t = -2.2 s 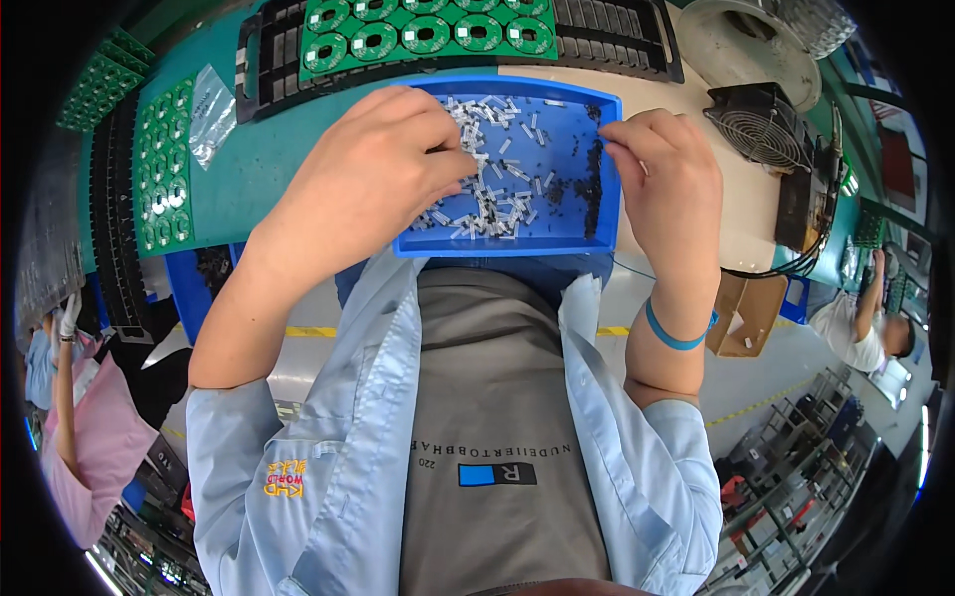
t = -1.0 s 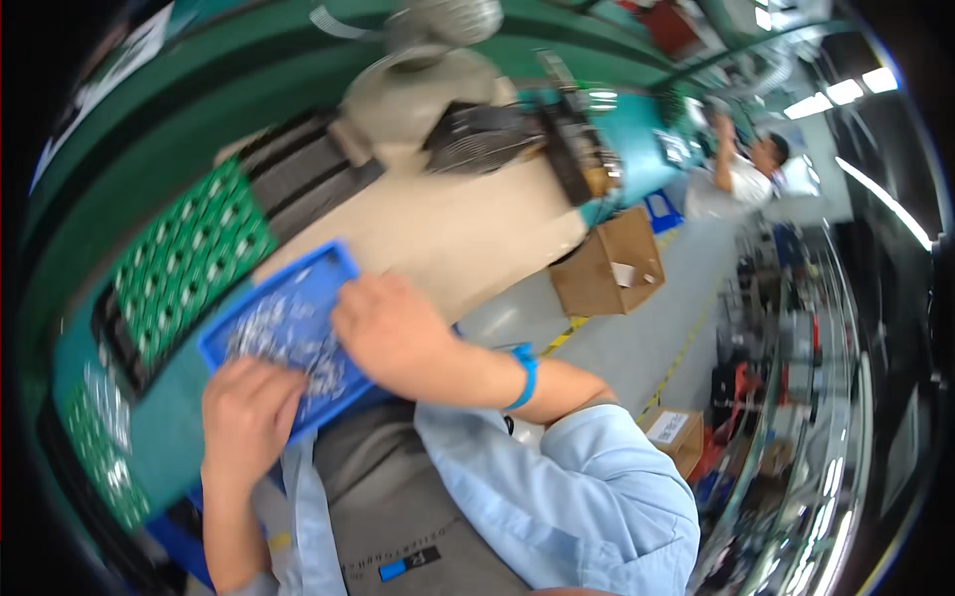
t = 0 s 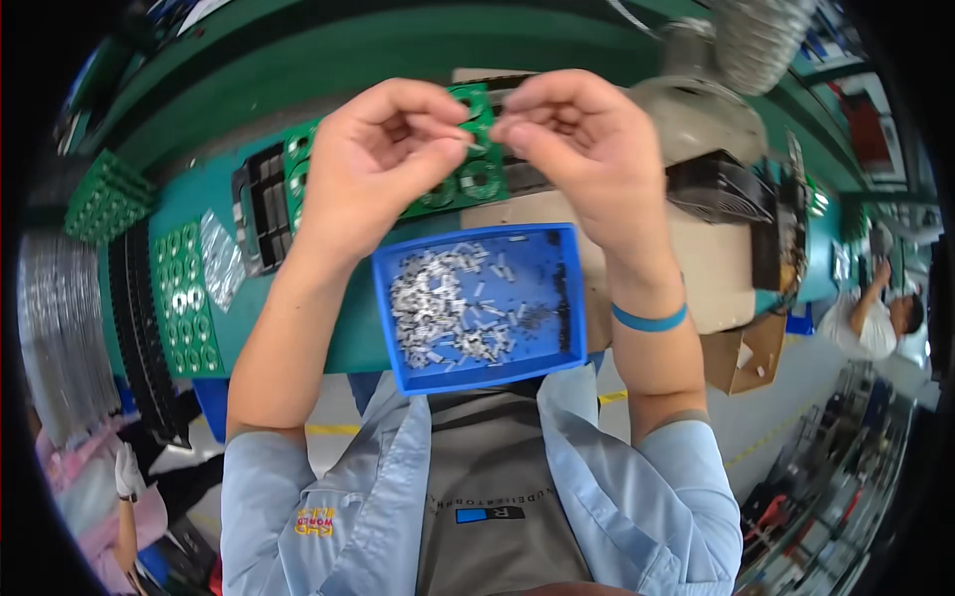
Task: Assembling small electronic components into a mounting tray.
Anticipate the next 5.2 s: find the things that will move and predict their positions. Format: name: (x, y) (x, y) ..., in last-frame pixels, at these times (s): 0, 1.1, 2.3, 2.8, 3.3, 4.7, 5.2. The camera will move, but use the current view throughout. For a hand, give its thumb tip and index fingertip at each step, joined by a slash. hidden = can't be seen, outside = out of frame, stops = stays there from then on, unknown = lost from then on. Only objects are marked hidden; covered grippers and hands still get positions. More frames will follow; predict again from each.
left hand: (452, 152)/(457, 119) (463, 182)/(452, 142) stops
right hand: (509, 135)/(509, 101) (498, 173)/(508, 105) stops

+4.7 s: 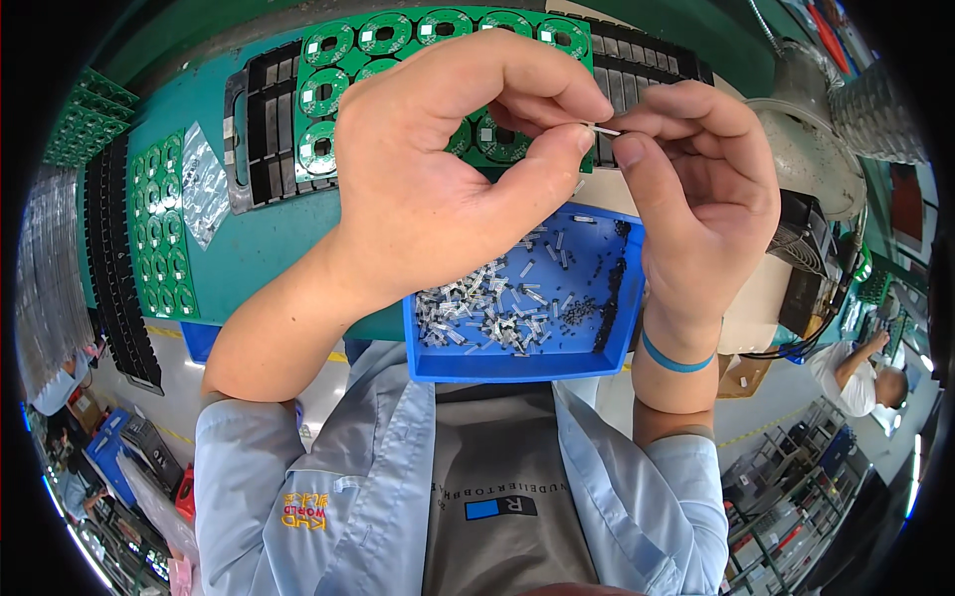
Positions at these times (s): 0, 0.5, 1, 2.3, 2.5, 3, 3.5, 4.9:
small white sleeved component: (604, 131) (606, 133) (604, 132) hidden hidden hidden hidden (326, 11)
left hand: (568, 145)/(584, 104) (570, 146)/(584, 105) (570, 145)/(584, 104) (596, 156)/(609, 138) (596, 159)/(607, 138) (603, 138)/(617, 133) (576, 193)/(584, 183) (315, 39)/(314, 15)

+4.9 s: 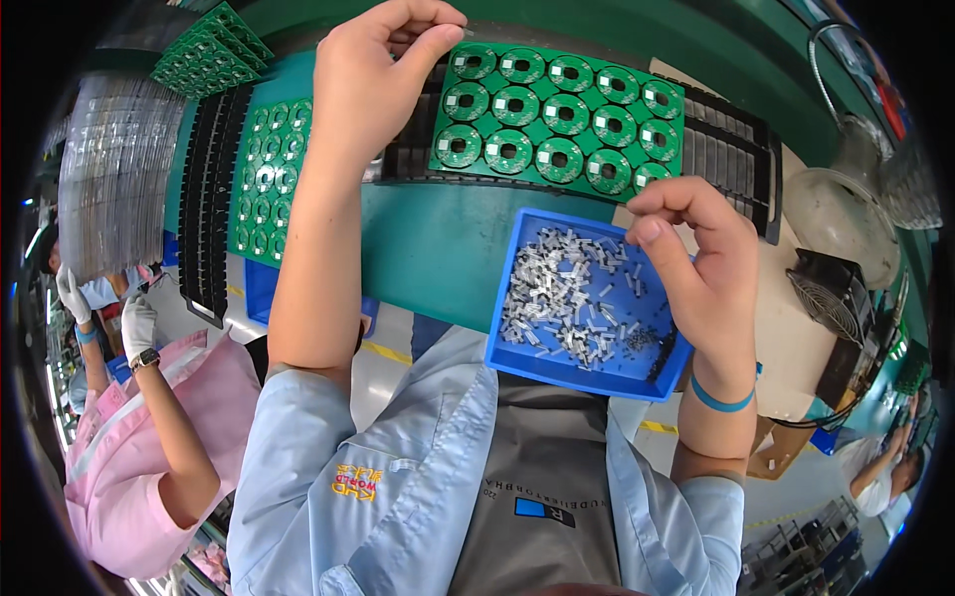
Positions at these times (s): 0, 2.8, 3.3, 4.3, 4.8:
small white sleeved component: (467, 31) (463, 48) (463, 55) hidden hidden
left hand: (455, 52)/(456, 31) (446, 54)/(446, 48) (451, 56)/(455, 42) (568, 318)/(581, 313) (571, 322)/(567, 321)

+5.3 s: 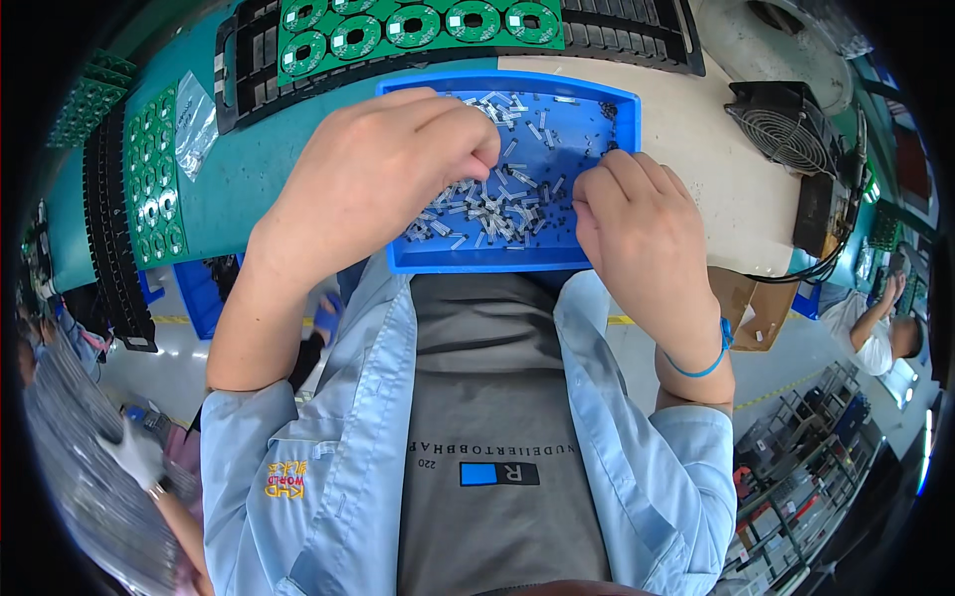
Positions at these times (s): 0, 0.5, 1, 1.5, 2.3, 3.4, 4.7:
small white sleeved component: hidden (467, 118) hidden hidden (580, 7) (583, 10) (599, 3)
left hand: (472, 171)/(477, 162) (442, 117)/(459, 104) outside outside (547, 25)/outside (543, 4)/(555, 18) (535, 24)/outside
right hand: (596, 204)/(591, 196) (613, 176)/(596, 155) outside outside (622, 12)/outside (614, 29)/outside (622, 11)/outside

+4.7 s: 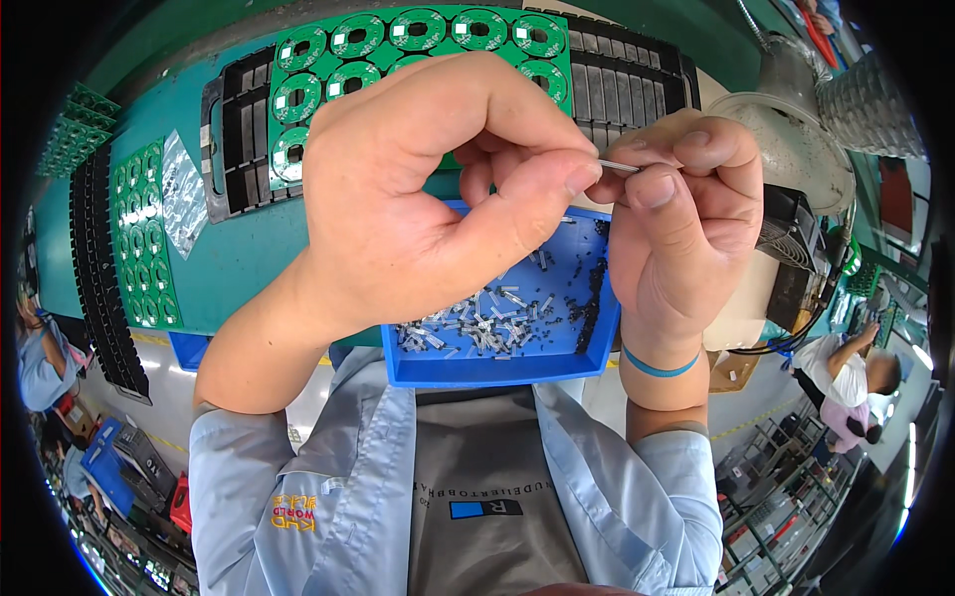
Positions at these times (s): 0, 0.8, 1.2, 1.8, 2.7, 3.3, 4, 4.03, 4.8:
small white sleeved component: (616, 165) (599, 151) (610, 177) (601, 156) hidden hidden hidden hidden (564, 150)
left hand: (544, 178)/(562, 158) (524, 165)/(541, 148) (554, 179)/(566, 181) (552, 161)/(559, 157) (539, 148)/(546, 141) (556, 166)/(551, 163) (575, 153)/(592, 149) (582, 156)/(597, 150) (533, 149)/(564, 132)
right hand: (639, 184)/(680, 143) (621, 175)/(673, 143) (628, 187)/(667, 173) (595, 174)/(610, 142) (578, 162)/(583, 151) (581, 182)/(584, 166) (599, 167)/(595, 153) (604, 172)/(600, 157) (569, 169)/(571, 169)

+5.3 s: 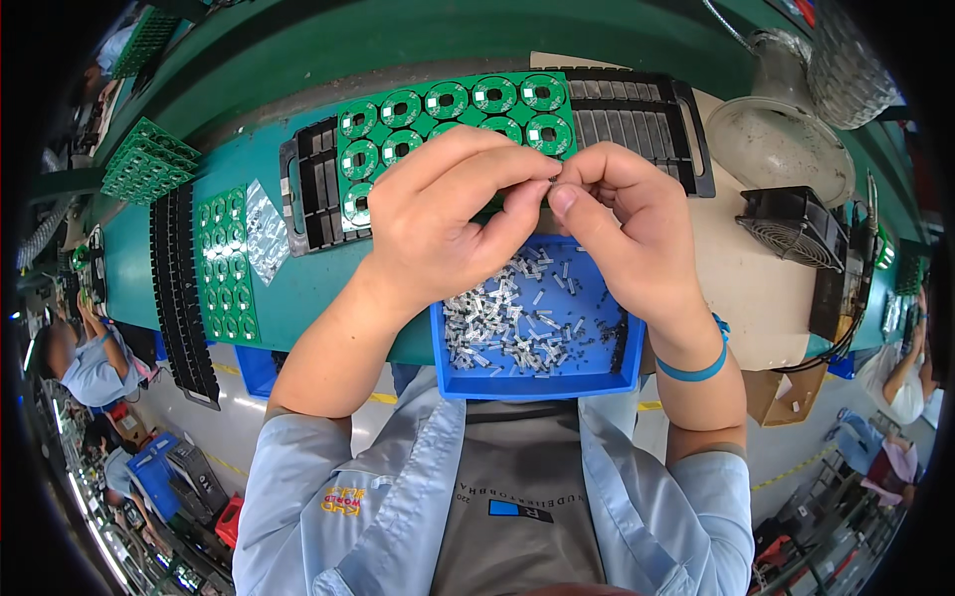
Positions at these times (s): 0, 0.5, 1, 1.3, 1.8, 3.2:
small white sleeved component: (554, 182) (556, 187) (552, 183) (550, 181) (546, 178) (384, 97)
left hand: (526, 180)/(544, 165) (523, 182)/(540, 163) (535, 184)/(550, 168) (537, 182)/(548, 168) (518, 175)/(540, 160) (370, 98)/(373, 91)
right hand: (558, 199)/(559, 203) (563, 183)/(566, 170) (576, 185)/(571, 170) (578, 188)/(572, 172) (568, 182)/(565, 167) (550, 243)/(542, 231)

